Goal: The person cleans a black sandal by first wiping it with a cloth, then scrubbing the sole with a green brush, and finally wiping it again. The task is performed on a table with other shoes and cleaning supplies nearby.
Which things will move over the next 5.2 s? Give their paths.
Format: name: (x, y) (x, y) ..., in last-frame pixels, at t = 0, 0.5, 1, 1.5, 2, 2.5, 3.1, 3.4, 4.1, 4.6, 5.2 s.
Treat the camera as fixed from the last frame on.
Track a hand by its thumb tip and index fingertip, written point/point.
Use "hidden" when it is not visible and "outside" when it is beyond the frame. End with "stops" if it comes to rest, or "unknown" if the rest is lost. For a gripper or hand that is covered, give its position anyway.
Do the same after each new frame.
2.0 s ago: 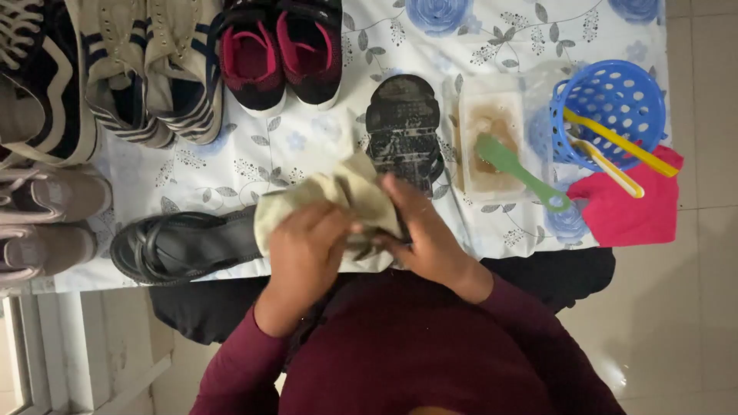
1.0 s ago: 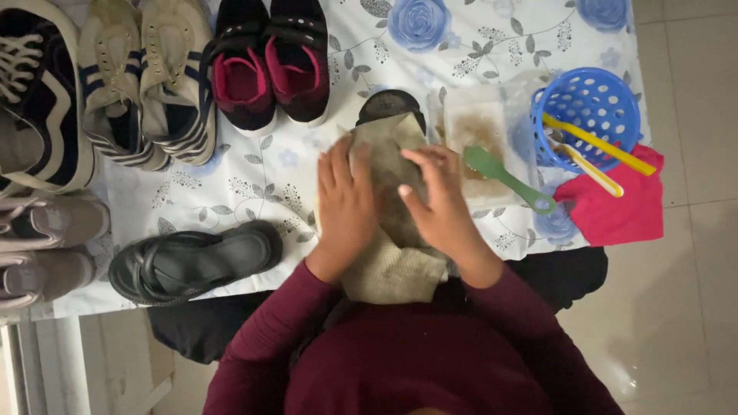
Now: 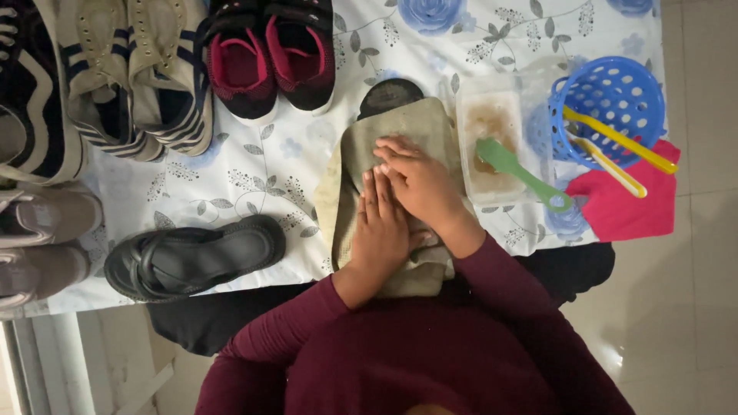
left hand: (431, 239)/(394, 181) (427, 248)/(398, 201) (402, 181)/(382, 137) (422, 250)/(386, 172) (406, 213)/(389, 144) (419, 254)/(393, 199) (395, 189)/(390, 141) (394, 202)/(392, 169) (394, 201)/(397, 172) (394, 191)/(390, 149) (392, 199)/(389, 164)
right hand: (381, 167)/(373, 154) (385, 162)/(385, 131) (401, 216)/(401, 195) (364, 210)/(400, 143) (385, 256)/(398, 166) (373, 188)/(390, 135) (382, 186)/(398, 153) (389, 200)/(399, 168) (379, 197)/(397, 162) (371, 184)/(394, 143) (389, 197)/(396, 164)

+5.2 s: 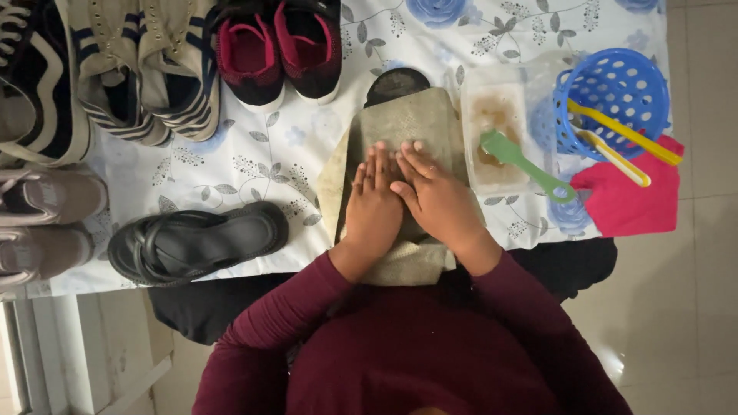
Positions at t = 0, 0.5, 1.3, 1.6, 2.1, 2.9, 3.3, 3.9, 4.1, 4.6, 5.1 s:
beige cloth: (397, 187) (398, 188) (399, 185) (399, 186) (400, 186) (401, 186) (402, 187) (403, 190) (405, 190) (401, 216) (397, 233)
left hand: (394, 190)/(392, 154) (391, 191)/(392, 162) (400, 215)/(398, 188) (409, 224)/(390, 191) (405, 225)/(405, 215) (399, 216)/(409, 200) (400, 200)/(401, 184) (373, 145)/(374, 110) (363, 133)/(367, 100) (400, 218)/(405, 206) (386, 236)/(384, 212)
right hand: (391, 186)/(398, 154) (389, 179)/(414, 152) (395, 201)/(398, 179) (406, 195)/(409, 175) (421, 218)/(412, 204) (434, 220)/(426, 222) (431, 212)/(420, 195) (405, 212)/(405, 207) (395, 213)/(407, 212) (421, 204)/(428, 165) (420, 257)/(401, 233)

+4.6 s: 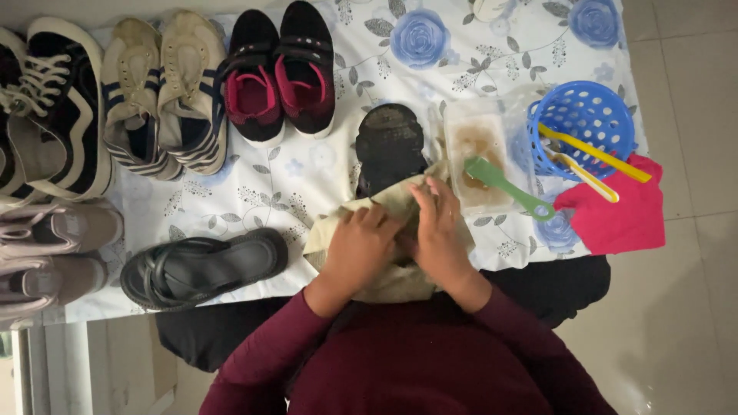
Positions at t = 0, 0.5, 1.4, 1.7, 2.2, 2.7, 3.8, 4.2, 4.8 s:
beige cloth: (392, 236) (388, 253) (333, 241) (326, 233) (330, 219) (352, 218) (304, 202) stops
left hand: (390, 238)/(396, 227) (378, 256)/(375, 232) (325, 243)/(331, 227) (349, 254)/(338, 208) (361, 221)/(362, 204) (358, 204)/(341, 180) (423, 231)/(422, 189) (475, 235)/(478, 192) (488, 212)/(466, 167)
right hand: (410, 225)/(413, 187) (410, 275)/(391, 252) (328, 293)/(326, 222) (346, 261)/(340, 224) (382, 252)/(373, 209) (383, 253)/(379, 218) (431, 227)/(424, 204) (502, 216)/(497, 195) (517, 223)/(514, 184)

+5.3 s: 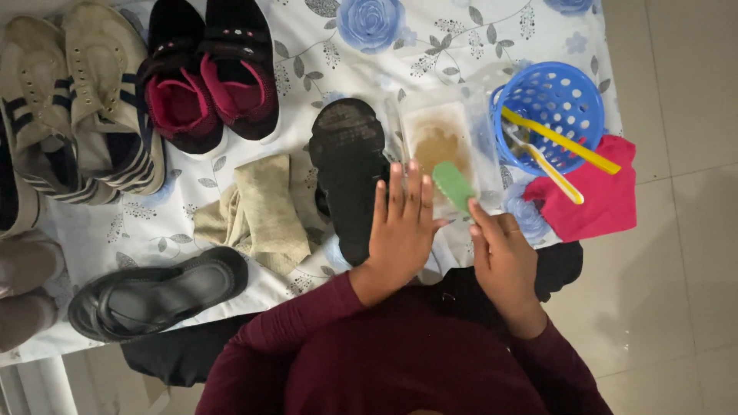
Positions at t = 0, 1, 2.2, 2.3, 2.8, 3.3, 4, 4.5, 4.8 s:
green scrub brush: (470, 209) (469, 208) (374, 146) (360, 159) (357, 147) (371, 137) (371, 155) (383, 153) (382, 156)
left hand: (454, 219)/(427, 175) (444, 221)/(426, 180) (397, 224)/(361, 176) (397, 223)/(361, 176) (394, 224)/(364, 180) stops
right hand: (475, 229)/(470, 201) (469, 224)/(469, 204) (393, 167)/(356, 137) (369, 177)/(341, 154) (369, 162)/(334, 142) (390, 149)/(352, 132) (389, 181)/(355, 153) (396, 174)/(371, 147) (392, 179)/(369, 149)

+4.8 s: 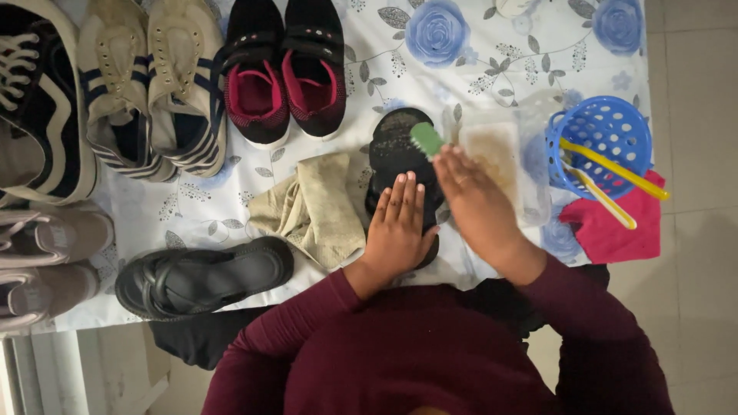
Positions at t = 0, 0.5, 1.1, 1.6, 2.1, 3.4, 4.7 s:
green scrub brush: (446, 165) (447, 175) (437, 166) (429, 172) (439, 160) (438, 139) (431, 137)
right hand: (451, 187)/(435, 157) (454, 197)/(437, 167) (446, 192)/(426, 161) (440, 197)/(413, 172) (451, 185)/(426, 157) (439, 154)/(425, 127) (442, 153)/(422, 125)

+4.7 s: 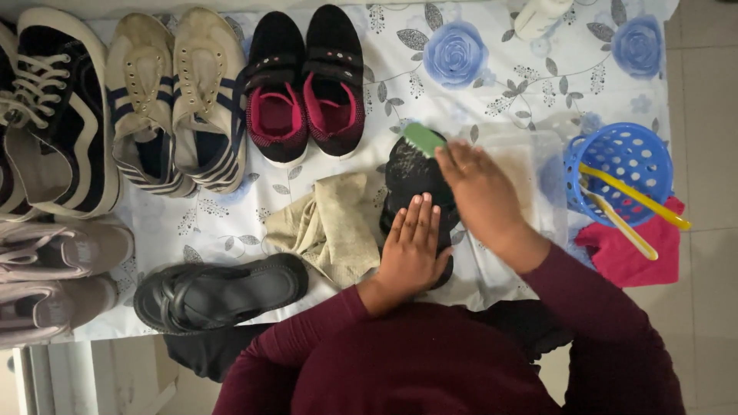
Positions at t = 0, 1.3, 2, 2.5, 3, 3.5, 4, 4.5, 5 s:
green scrub brush: (449, 160) (458, 181) (540, 213) (541, 218) (543, 226) (539, 228) (509, 211) (469, 182) (463, 171)
left hand: (453, 248)/(437, 208) (453, 247)/(438, 209) (481, 261)/(473, 212) (485, 263)/(489, 216) (484, 261)/(490, 215) (483, 261)/(491, 214) (465, 251)/(461, 203) (462, 249)/(454, 204) (460, 247)/(453, 203)
right hand: (459, 176)/(439, 148) (460, 204)/(441, 179) (550, 241)/(538, 205) (546, 243)/(536, 211) (548, 256)/(540, 223) (546, 245)/(533, 222) (536, 242)/(507, 203) (471, 190)/(458, 168) (469, 186)/(450, 154)

